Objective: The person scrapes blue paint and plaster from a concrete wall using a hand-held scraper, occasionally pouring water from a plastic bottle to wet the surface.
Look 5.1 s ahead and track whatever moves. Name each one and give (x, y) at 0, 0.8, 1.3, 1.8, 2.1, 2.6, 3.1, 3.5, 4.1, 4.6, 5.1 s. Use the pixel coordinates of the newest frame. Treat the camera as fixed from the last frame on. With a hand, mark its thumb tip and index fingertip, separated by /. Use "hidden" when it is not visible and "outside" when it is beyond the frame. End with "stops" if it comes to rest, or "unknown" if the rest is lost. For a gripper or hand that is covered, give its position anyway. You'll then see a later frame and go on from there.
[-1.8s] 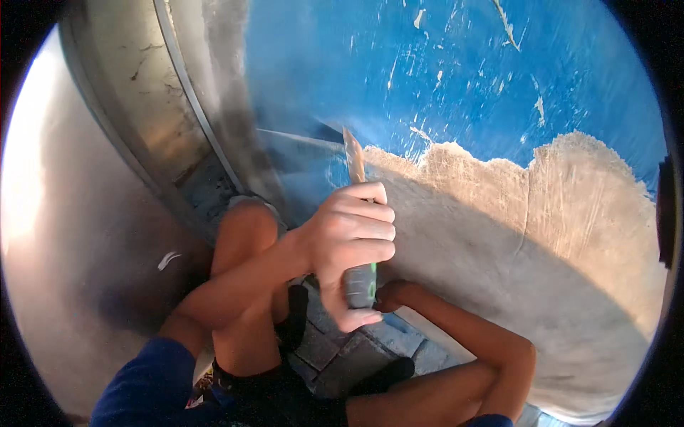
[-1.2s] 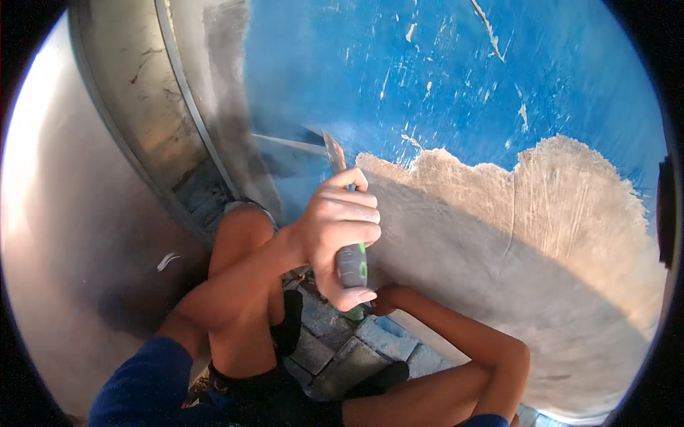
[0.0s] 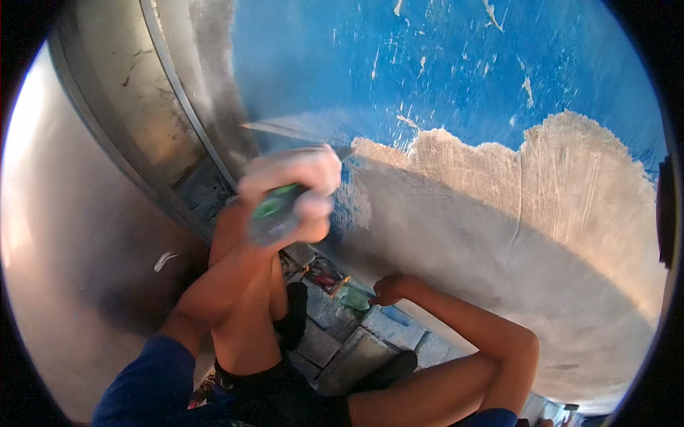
scraper with grey and green handle: (294, 190) (298, 205) (302, 190) (297, 197) (298, 191) (303, 206) (317, 190) (302, 197) (309, 198) (312, 190) (295, 194)
left hand: (325, 194)/(323, 198) (340, 207)/(321, 206) (344, 187)/(326, 191) (340, 196)/(321, 196) (343, 190)/(322, 191) (340, 225)/(328, 206) (359, 188)/(333, 190) (344, 197)/(325, 200) (356, 201)/(330, 196) (347, 192)/(332, 190) (327, 197)/(321, 191)

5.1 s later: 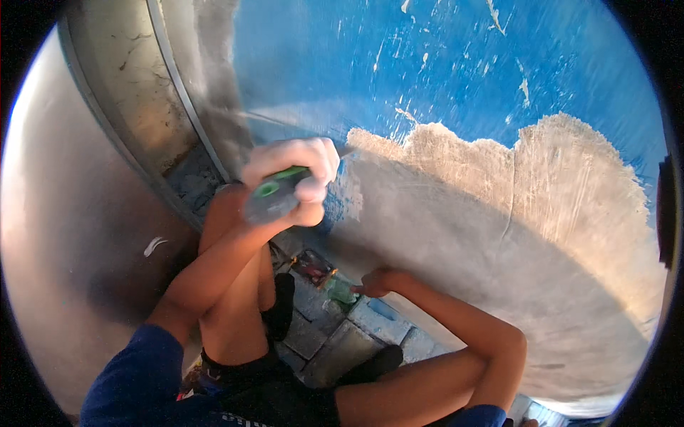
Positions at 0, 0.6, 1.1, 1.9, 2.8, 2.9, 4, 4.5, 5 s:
scraper with grey and green handle: (294, 178) (300, 190) (315, 198) (319, 190) (273, 176) (291, 176) (299, 185) (283, 196) (309, 193)
left hand: (326, 183)/(320, 178) (339, 193)/(324, 189) (372, 204)/(339, 193) (355, 197)/(340, 185) (228, 255)/(295, 184) (261, 250)/(305, 182) (268, 275)/(314, 189) (260, 290)/(310, 196) (325, 264)/(319, 197)

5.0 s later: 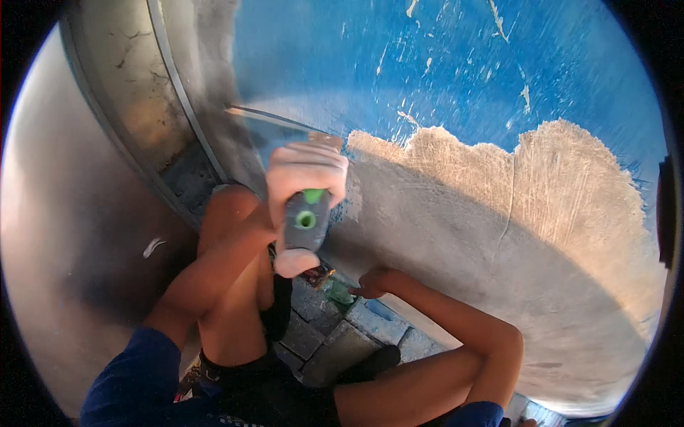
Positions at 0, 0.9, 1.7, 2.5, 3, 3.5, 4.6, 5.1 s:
scraper with grey and green handle: (313, 195) (296, 194) (305, 184) (298, 186) (303, 179) (305, 187) (310, 193) (316, 181)
left hand: (330, 266)/(322, 200) (240, 306)/(307, 199) (274, 289)/(316, 191) (237, 293)/(305, 197) (269, 259)/(311, 190) (248, 279)/(319, 178) (288, 284)/(316, 197) (297, 262)/(321, 186)

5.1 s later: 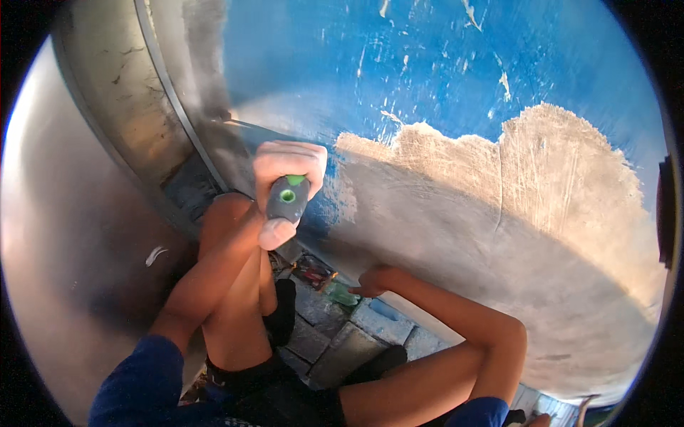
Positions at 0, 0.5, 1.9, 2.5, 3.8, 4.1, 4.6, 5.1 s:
scraper with grey and green handle: (294, 183) (287, 186) (276, 189) (278, 192) (300, 184) (302, 183) (368, 258) (353, 247)
left hand: (277, 261)/(302, 188) (238, 277)/(291, 196) (227, 267)/(289, 196) (241, 274)/(290, 194) (252, 253)/(298, 192) (304, 232)/(307, 193) (403, 308)/(394, 266) (393, 297)/(380, 265)

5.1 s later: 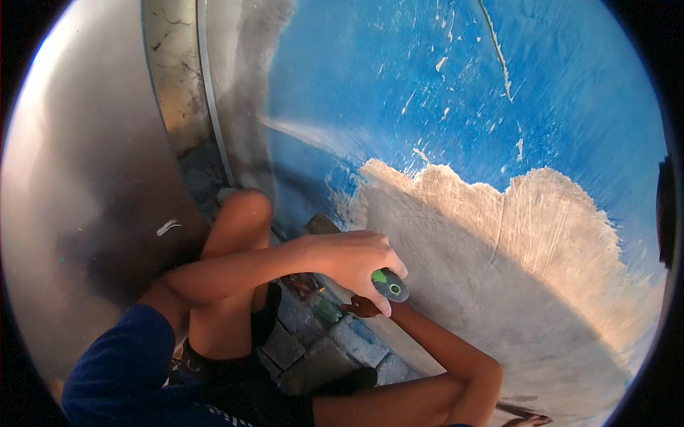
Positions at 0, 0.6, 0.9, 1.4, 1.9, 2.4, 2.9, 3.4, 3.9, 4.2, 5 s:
scraper with grey and green handle: (363, 263) (368, 250) (373, 270) (367, 244) (362, 234) (346, 234) (342, 219) (332, 211) (284, 156) (302, 162) (312, 181)
left hand: (392, 314)/(383, 283) (377, 327)/(368, 278) (372, 344)/(371, 299) (378, 312)/(368, 275) (365, 312)/(360, 264) (335, 316)/(346, 262) (344, 287)/(342, 238) (367, 253)/(347, 216) (293, 135)/(311, 163) (330, 145)/(320, 170) (342, 168)/(326, 185)

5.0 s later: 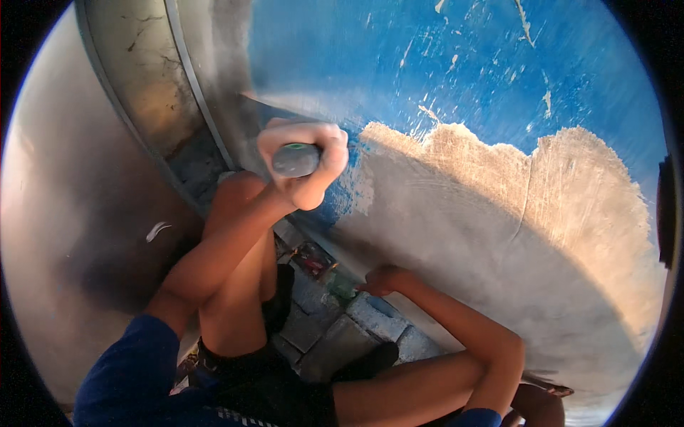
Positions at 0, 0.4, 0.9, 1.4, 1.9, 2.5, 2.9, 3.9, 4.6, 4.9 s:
scraper with grey and green handle: (307, 155) (303, 155) (311, 159) (304, 165) (297, 166) (307, 178) (317, 176) (312, 183) (321, 181) (370, 212)
left hand: (340, 136)/(324, 158) (334, 142)/(326, 163) (348, 151)/(329, 165) (348, 158)/(330, 171) (340, 159)/(326, 173) (343, 175)/(329, 185) (356, 182)/(342, 179) (341, 192)/(337, 191) (365, 190)/(339, 185) (401, 247)/(379, 227)
right hand: (356, 290)/(381, 295) (356, 289)/(379, 291) (356, 290)/(380, 293) (354, 288)/(382, 294) (357, 285)/(382, 289) (356, 289)/(379, 290) (353, 286)/(377, 289) (356, 288)/(377, 288) (355, 291)/(377, 291) (359, 282)/(377, 277)

